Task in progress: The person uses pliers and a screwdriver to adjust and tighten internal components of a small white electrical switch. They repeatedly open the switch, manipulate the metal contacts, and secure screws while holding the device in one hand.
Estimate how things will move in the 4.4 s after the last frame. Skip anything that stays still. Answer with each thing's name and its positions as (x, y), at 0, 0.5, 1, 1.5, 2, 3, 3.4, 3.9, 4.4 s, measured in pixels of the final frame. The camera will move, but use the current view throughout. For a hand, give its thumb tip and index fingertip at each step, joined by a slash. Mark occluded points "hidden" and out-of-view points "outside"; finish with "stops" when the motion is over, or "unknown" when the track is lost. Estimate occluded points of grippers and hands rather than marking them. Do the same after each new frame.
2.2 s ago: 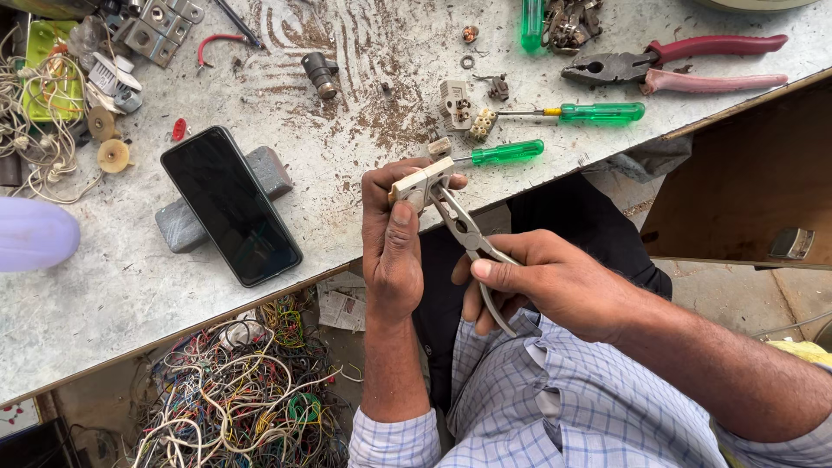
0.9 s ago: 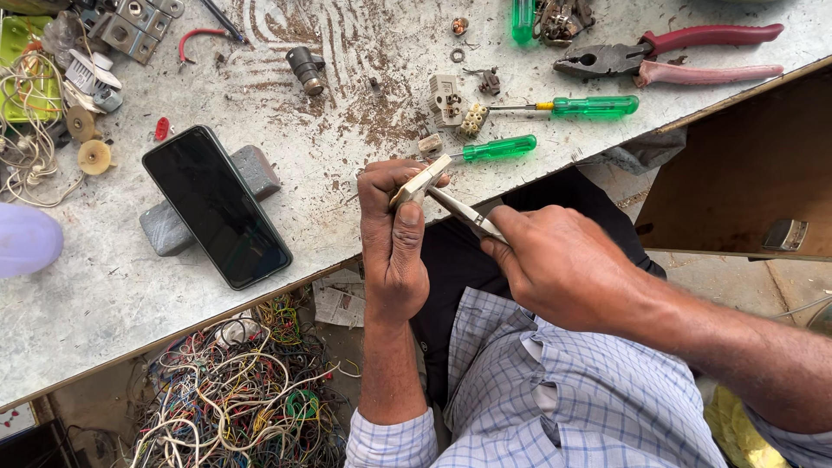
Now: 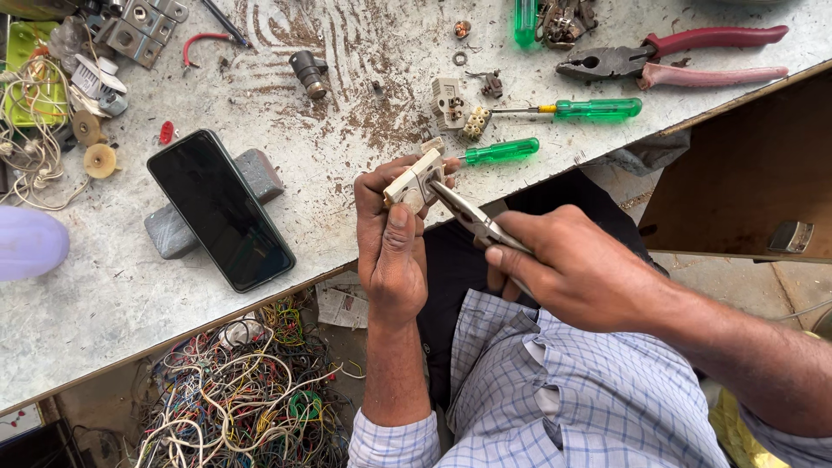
small white electrical switch: (415, 179) (419, 182) (424, 185) (435, 182) (410, 177) (427, 188) (420, 181) (374, 179) (380, 183)
silver needle-nose pliers: (489, 231) (492, 234) (498, 234) (493, 211) (495, 202) (500, 214) (489, 193) (558, 104) (559, 84)
left hand: (399, 206)/(407, 170) (404, 208)/(413, 174) (411, 208)/(421, 176) (426, 208)/(431, 186) (397, 199)/(396, 170) (419, 218)/(422, 180) (414, 214)/(411, 177) (358, 205)/(355, 175) (356, 203)/(361, 168)
right hand: (490, 251)/(496, 267) (483, 252)/(484, 268) (487, 247)/(492, 276) (538, 235)/(532, 217) (546, 211)/(520, 168) (511, 241)/(532, 258) (543, 201)/(519, 162) (551, 132)/(586, 81) (548, 102)/(582, 68)

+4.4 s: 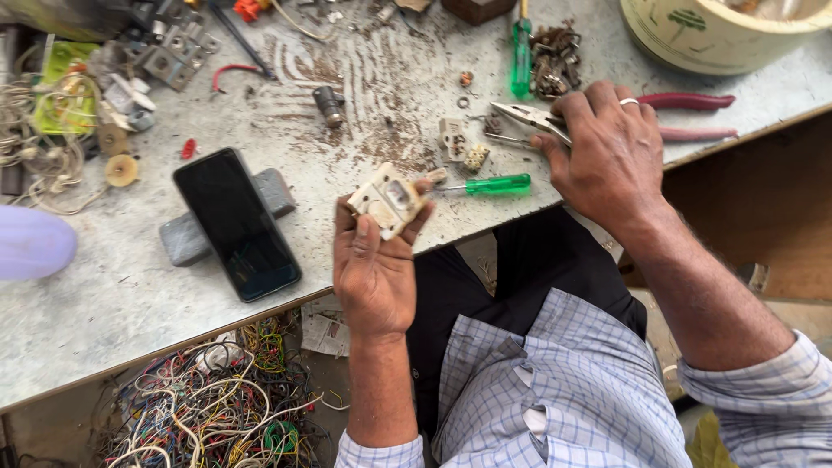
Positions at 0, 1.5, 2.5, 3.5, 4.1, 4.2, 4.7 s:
small white electrical switch: (386, 200) (481, 211) (407, 233) (402, 228) (410, 244) (415, 250) (420, 249)
silver needle-nose pliers: (543, 124) (542, 136) (542, 136) (599, 96) (507, 255) (502, 255) (513, 249)
left hand: (364, 218)/(369, 186) (459, 239)/(444, 215) (408, 232)/(405, 214) (397, 230)/(402, 213) (416, 234)/(412, 225) (411, 232)/(416, 231) (409, 230)/(417, 228)
right hand: (535, 138)/(563, 111) (507, 246)/(474, 203) (454, 260)/(474, 193) (634, 102)/(627, 121) (521, 276)/(530, 272) (516, 274)/(516, 263) (524, 273)/(541, 257)

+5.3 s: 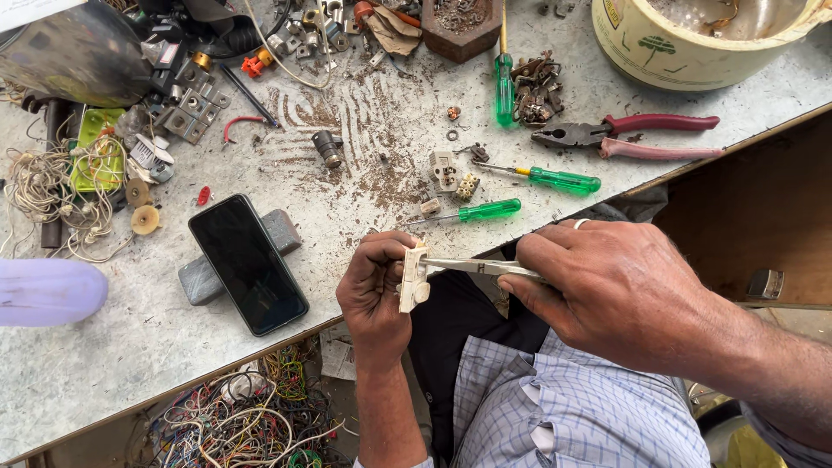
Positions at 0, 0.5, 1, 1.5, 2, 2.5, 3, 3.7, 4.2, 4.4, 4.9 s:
small white electrical switch: (415, 277) (412, 276) (403, 261) (400, 275) (398, 273) (405, 274) (405, 274) (390, 267) (393, 273) (394, 274) (401, 275)
silver needle-nose pliers: (497, 268) (495, 266) (476, 259) (485, 251) (485, 264) (484, 259) (481, 255) (456, 252) (465, 247) (470, 254) (473, 255)
left hand: (404, 261)/(406, 256) (406, 261)/(408, 259) (401, 263)/(404, 251) (403, 265)/(395, 256) (398, 261)/(392, 254) (398, 261)/(395, 254) (396, 261)/(393, 254) (393, 262)/(390, 248) (399, 265)/(393, 254) stops
right hand: (508, 289)/(540, 277) (506, 286)/(533, 274) (507, 276)/(526, 246) (505, 273)/(522, 248) (499, 285)/(513, 286) (501, 279)/(538, 279) (484, 271)/(529, 269) (498, 259)/(516, 238) (512, 263)/(507, 237) (499, 278)/(512, 256) (489, 277)/(533, 283)

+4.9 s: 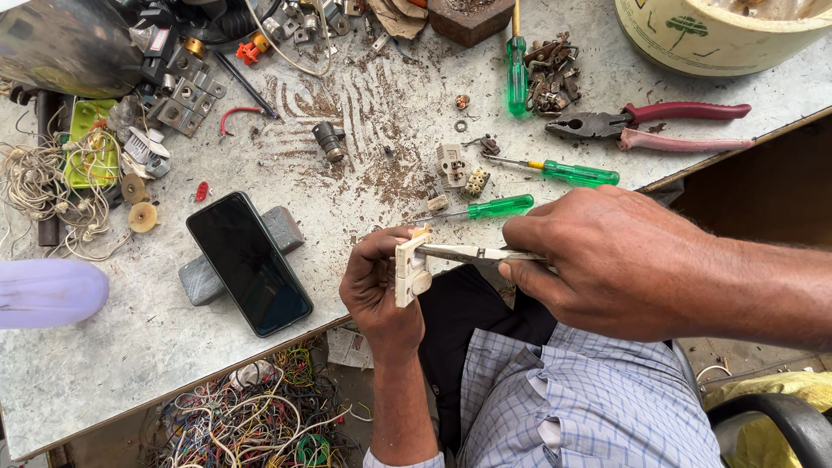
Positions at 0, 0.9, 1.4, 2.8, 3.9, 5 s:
small white electrical switch: (412, 269) (416, 265) (399, 261) (407, 253) (426, 260) (437, 261)
silver needle-nose pliers: (491, 255) (491, 247) (543, 135) (536, 147) stops
left hand: (411, 255)/(402, 250) (409, 255)/(404, 248) (400, 250)/(392, 237) (403, 255)/(395, 236) (435, 259)/(429, 236) (440, 255)/(434, 236)
right hand: (507, 275)/(554, 281) (522, 266)/(558, 266) (566, 156)/(604, 151) (428, 286)/(413, 248) (454, 285)/(432, 266) (458, 285)/(447, 261)

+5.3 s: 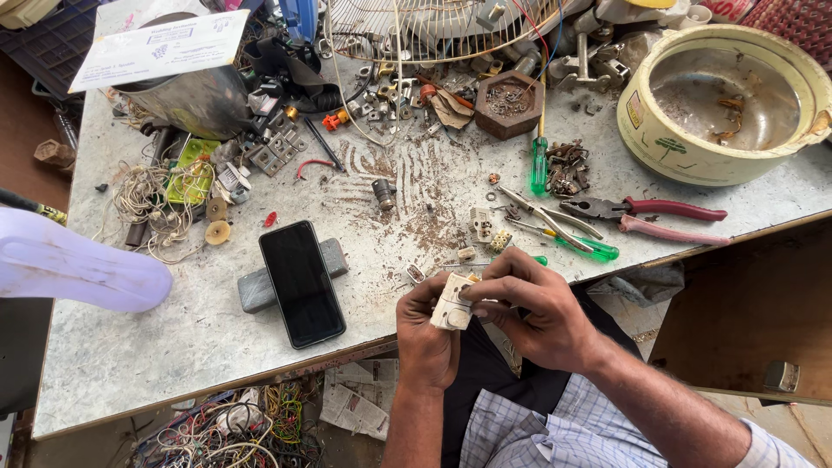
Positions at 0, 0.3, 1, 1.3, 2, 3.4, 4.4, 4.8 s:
small white electrical switch: (455, 302) (449, 297) (460, 301) (460, 292) (474, 292) (417, 289) (419, 292) (418, 296)
silver needle-nose pliers: (546, 216) (546, 216) (546, 216) (546, 216) (546, 216) (513, 304) (476, 313) (476, 321)
left hand: (457, 295)/(455, 280) (447, 295)/(438, 277) (450, 295)/(449, 280) (441, 295)/(440, 277) (464, 295)/(463, 288) (395, 287)/(402, 272) (393, 286)/(412, 265) (391, 290)/(410, 263)
right hand: (478, 314)/(470, 298) (463, 339)/(476, 271) (483, 329)/(459, 267) (484, 318)/(465, 274) (479, 302)/(478, 285) (527, 305)/(513, 308) (477, 312)/(490, 323) (481, 317)/(479, 333)

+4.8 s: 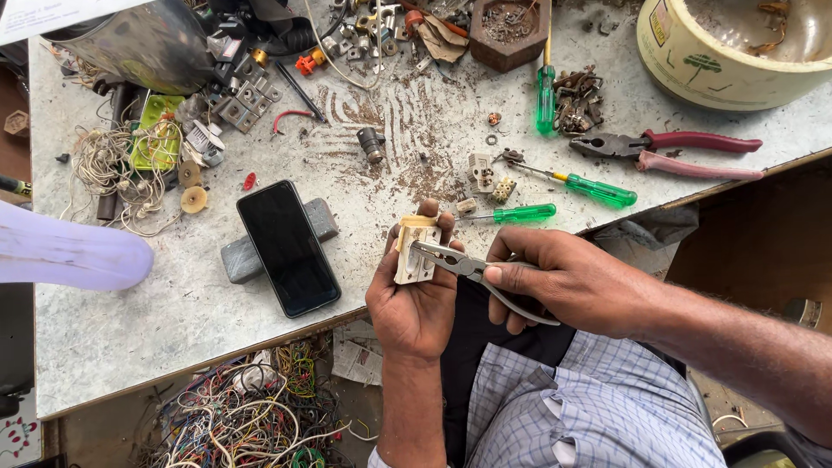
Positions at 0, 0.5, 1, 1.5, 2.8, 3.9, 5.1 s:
small white electrical switch: (417, 251) (418, 254) (425, 248) (406, 240) (387, 250) (433, 237) (394, 237)
silver needle-nose pliers: (481, 273) (487, 274) (479, 250) (468, 234) (562, 163) stops
left hand: (388, 246)/(406, 215) (393, 248)/(406, 238) (397, 240)/(409, 237) (378, 234)/(411, 205) (359, 249)/(388, 213) (404, 244)/(414, 214) (367, 249)/(387, 201)
right hand: (487, 268)/(485, 285) (485, 270)/(494, 291) (518, 263)/(518, 253) (507, 240)/(515, 239) (575, 178)/(586, 156) (479, 207)/(436, 187) (452, 271)/(441, 260)

